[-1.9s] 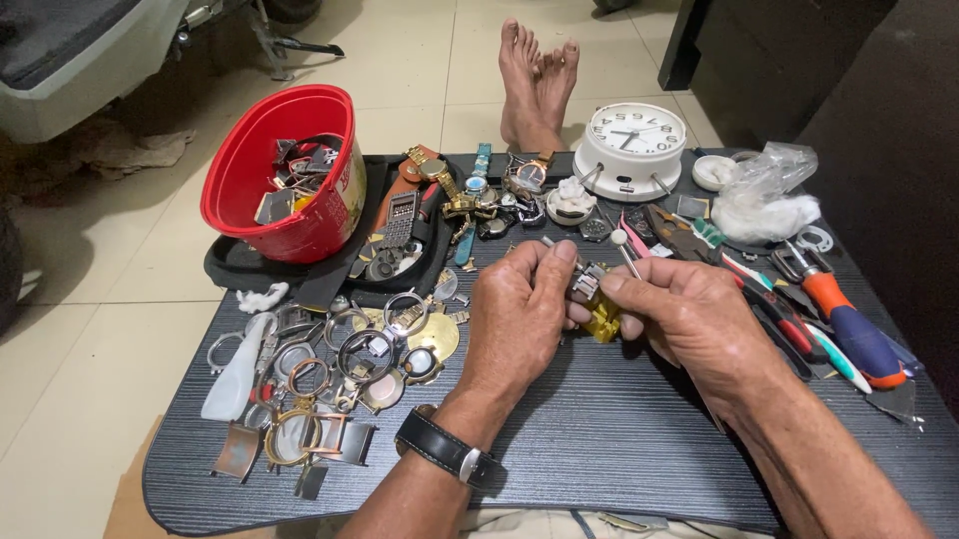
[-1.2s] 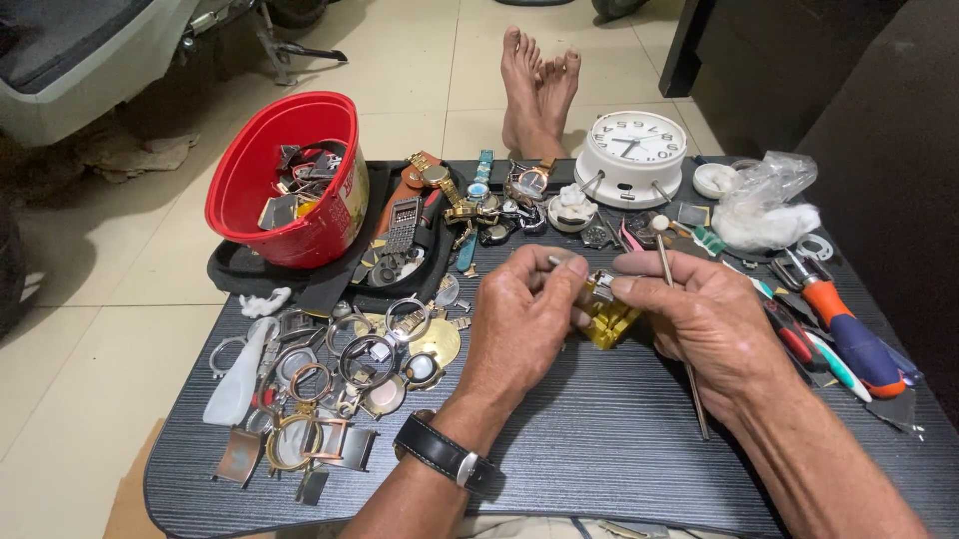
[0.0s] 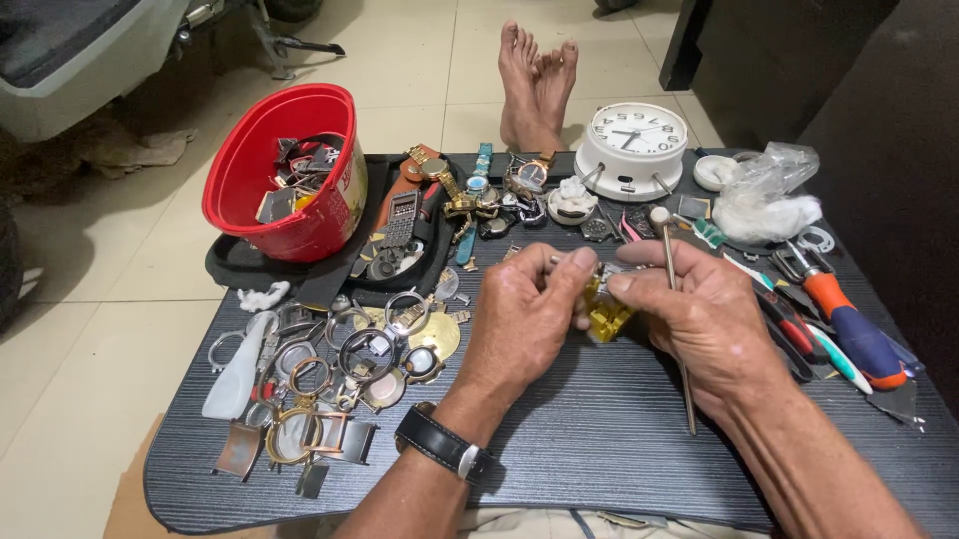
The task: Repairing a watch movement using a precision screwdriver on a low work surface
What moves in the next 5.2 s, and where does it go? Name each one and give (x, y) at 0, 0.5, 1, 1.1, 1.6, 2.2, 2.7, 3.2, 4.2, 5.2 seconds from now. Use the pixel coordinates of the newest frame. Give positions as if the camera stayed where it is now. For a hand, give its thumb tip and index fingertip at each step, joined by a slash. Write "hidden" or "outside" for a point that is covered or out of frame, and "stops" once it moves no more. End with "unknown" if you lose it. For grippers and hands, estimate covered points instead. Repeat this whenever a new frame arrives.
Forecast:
thin metal pin punch: (557, 260) (541, 250) (526, 240) (528, 241) hidden hidden hidden hidden hidden hidden
left hand: (589, 263)/(584, 292) (583, 258)/(589, 264) (555, 247)/(548, 269) (552, 245)/(555, 260) (594, 277)/(596, 270) (586, 275)/(590, 286) (582, 270)/(586, 288) (586, 275)/(591, 282) (582, 263)/(578, 296) (588, 274)/(594, 296)
right hand: (624, 287)/(620, 251) (624, 285)/(629, 252) (621, 285)/(622, 251) (625, 279)/(626, 248) (626, 278)/(618, 248) (619, 287)/(626, 249) (622, 284)/(625, 252) (627, 281)/(624, 256) (630, 279)/(626, 248) (628, 265)/(604, 267)

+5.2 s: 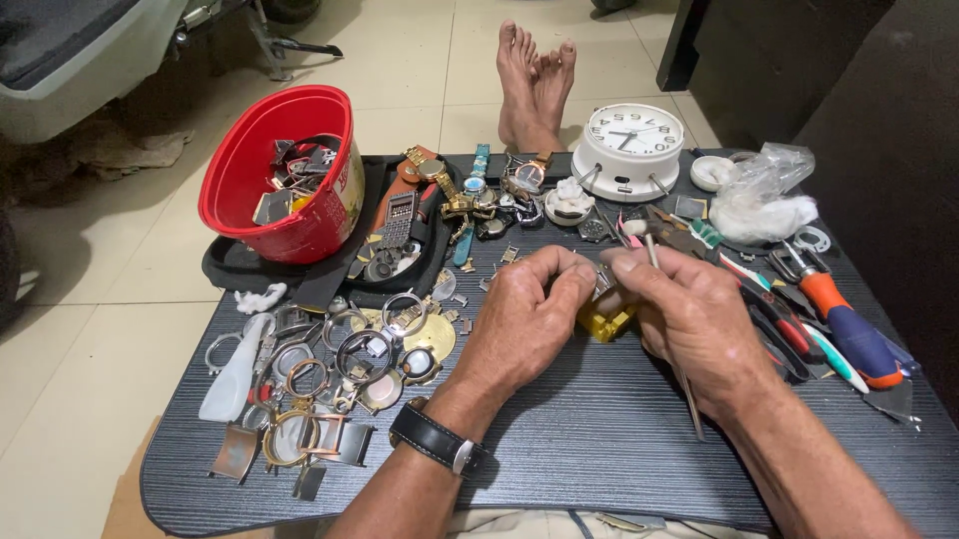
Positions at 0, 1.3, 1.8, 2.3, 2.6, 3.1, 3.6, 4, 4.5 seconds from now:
small watchmaker's hammer: (664, 299) (674, 299) (678, 300) stops
left hand: (586, 274)/(591, 296) (585, 275)/(592, 275) (586, 279)/(591, 273) (590, 285)/(595, 272) (596, 286)/(597, 274) (586, 275)/(589, 270) (607, 294)/(597, 258) (594, 277)/(595, 275) (582, 265)/(585, 275)
right hand: (625, 265)/(602, 267) (624, 284)/(613, 255) (620, 286)/(626, 265) (622, 290)/(626, 266) (622, 289)/(622, 265) (636, 276)/(625, 253) (640, 266)/(629, 256) (653, 256)/(633, 259) (639, 270)/(626, 257)

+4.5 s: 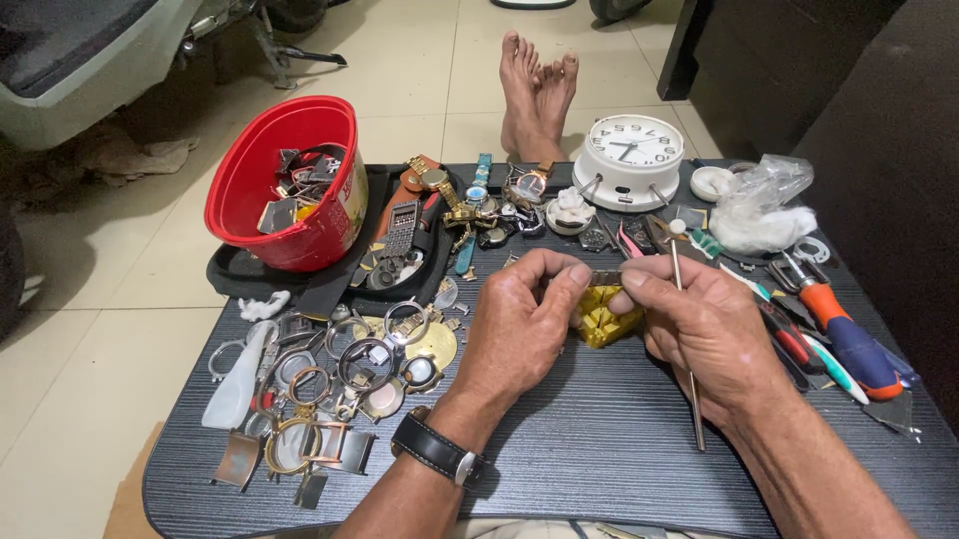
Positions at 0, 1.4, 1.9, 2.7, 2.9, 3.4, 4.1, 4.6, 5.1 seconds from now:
small watchmaker's hammer: (682, 308) (662, 316) stops
silver metal watch band piece: (605, 277) (594, 294) (594, 295) (589, 299) (583, 298) (583, 299) (588, 300) stops
thin metal pin punch: hidden hidden hidden (515, 257) (522, 255) (544, 249) (561, 267) (558, 266) (572, 265)
left hand: (583, 275)/(585, 285) (560, 300)/(573, 286) (563, 304)/(572, 295) (544, 285)/(561, 268) (529, 277)/(542, 232) (547, 259)/(554, 244) (564, 277)/(569, 270) (561, 276)/(568, 271) (573, 273)/(582, 269)
right hand: (639, 280)/(626, 268) (616, 312)/(607, 302) (605, 306)/(605, 286) (612, 301)/(613, 277) (601, 300)/(612, 276) stops

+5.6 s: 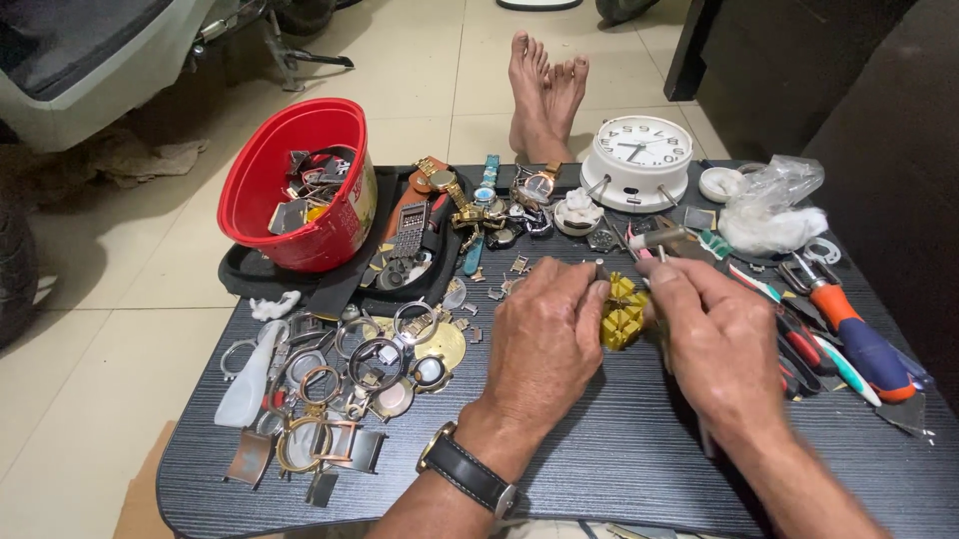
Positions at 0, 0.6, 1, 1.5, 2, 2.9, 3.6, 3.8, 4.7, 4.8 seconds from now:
small watchmaker's hammer: (668, 284) (664, 234) (646, 266) (669, 305) (665, 318) stops
thin metal pin punch: (599, 269) (606, 271) (601, 276) (587, 270) (563, 268) (565, 270) (580, 276) (582, 277) (553, 266) (551, 263)
left hand: (599, 286)/(603, 280) (599, 291)/(602, 283) (594, 295)/(598, 294) (592, 295)/(592, 291) (572, 284)/(576, 296) (573, 286)/(580, 298) (584, 296)/(591, 295) (587, 294)/(592, 293) (559, 280)/(567, 268) (561, 273)/(570, 274)
right hand: (661, 278)/(638, 266) (677, 253)/(664, 252) (659, 285)/(673, 324) (633, 298)/(634, 298) (617, 308)/(629, 300) (625, 304)/(636, 299) stops

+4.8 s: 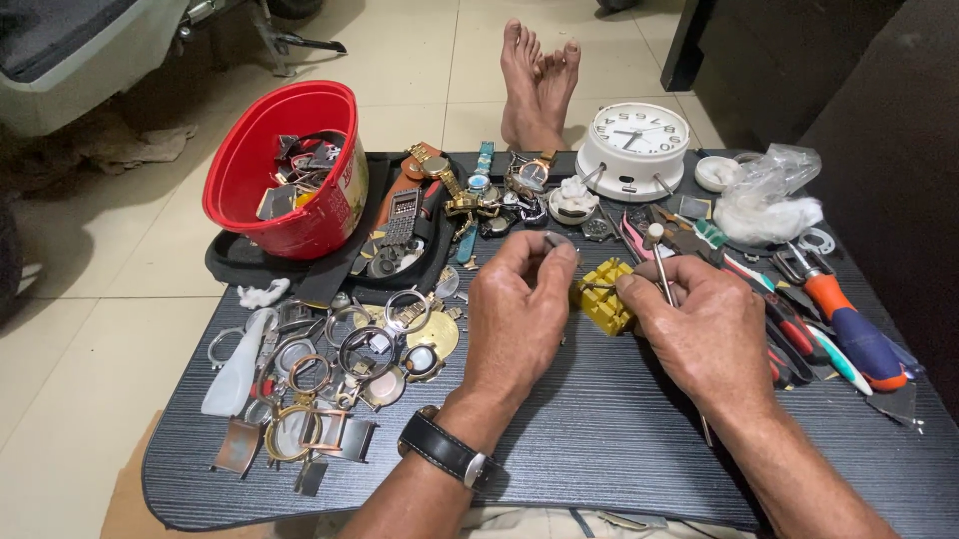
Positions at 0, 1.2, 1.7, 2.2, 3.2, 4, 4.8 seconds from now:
thin metal pin punch: (550, 244) (564, 249) stops

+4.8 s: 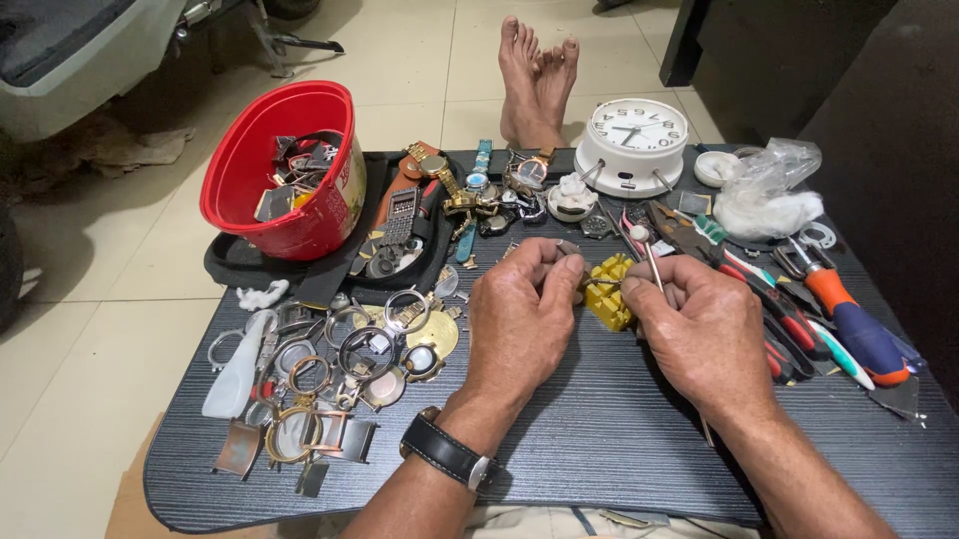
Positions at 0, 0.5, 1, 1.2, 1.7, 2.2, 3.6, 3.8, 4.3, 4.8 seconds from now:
small watchmaker's hammer: (661, 292) (661, 292) (664, 299) (666, 299) (667, 297) (668, 298) (668, 300) (668, 300) (666, 238) (642, 240)
silver metal watch band piece: (602, 281) (602, 282) (599, 281) (601, 281) (599, 283) (602, 279) (610, 285) (615, 284) (631, 281) (629, 280)
thin metal pin punch: (565, 250) (565, 250) (551, 248) (548, 252) (573, 249) (570, 250) (586, 250) (603, 255) (618, 251) (613, 250)
yellow slotted band holder block: (608, 293) (609, 294) (607, 293) (609, 293) (608, 293) (609, 292) (615, 295) (616, 304) (631, 290) (628, 289)
left hand: (573, 262)/(580, 261) (573, 261)/(579, 259) (556, 260)/(566, 255) (549, 264)/(545, 220) (556, 261)/(580, 242) (584, 256)/(566, 237) (598, 255)/(590, 240) (611, 265)/(609, 254) stops
right hand: (630, 293)/(630, 283) (631, 292)/(630, 283) (632, 290)/(632, 282) (631, 288)/(633, 281) (628, 286)/(636, 286) (630, 285)/(638, 285) (632, 289)/(638, 288) (636, 286)/(638, 285) (669, 256)/(668, 244) (659, 270)/(654, 260)

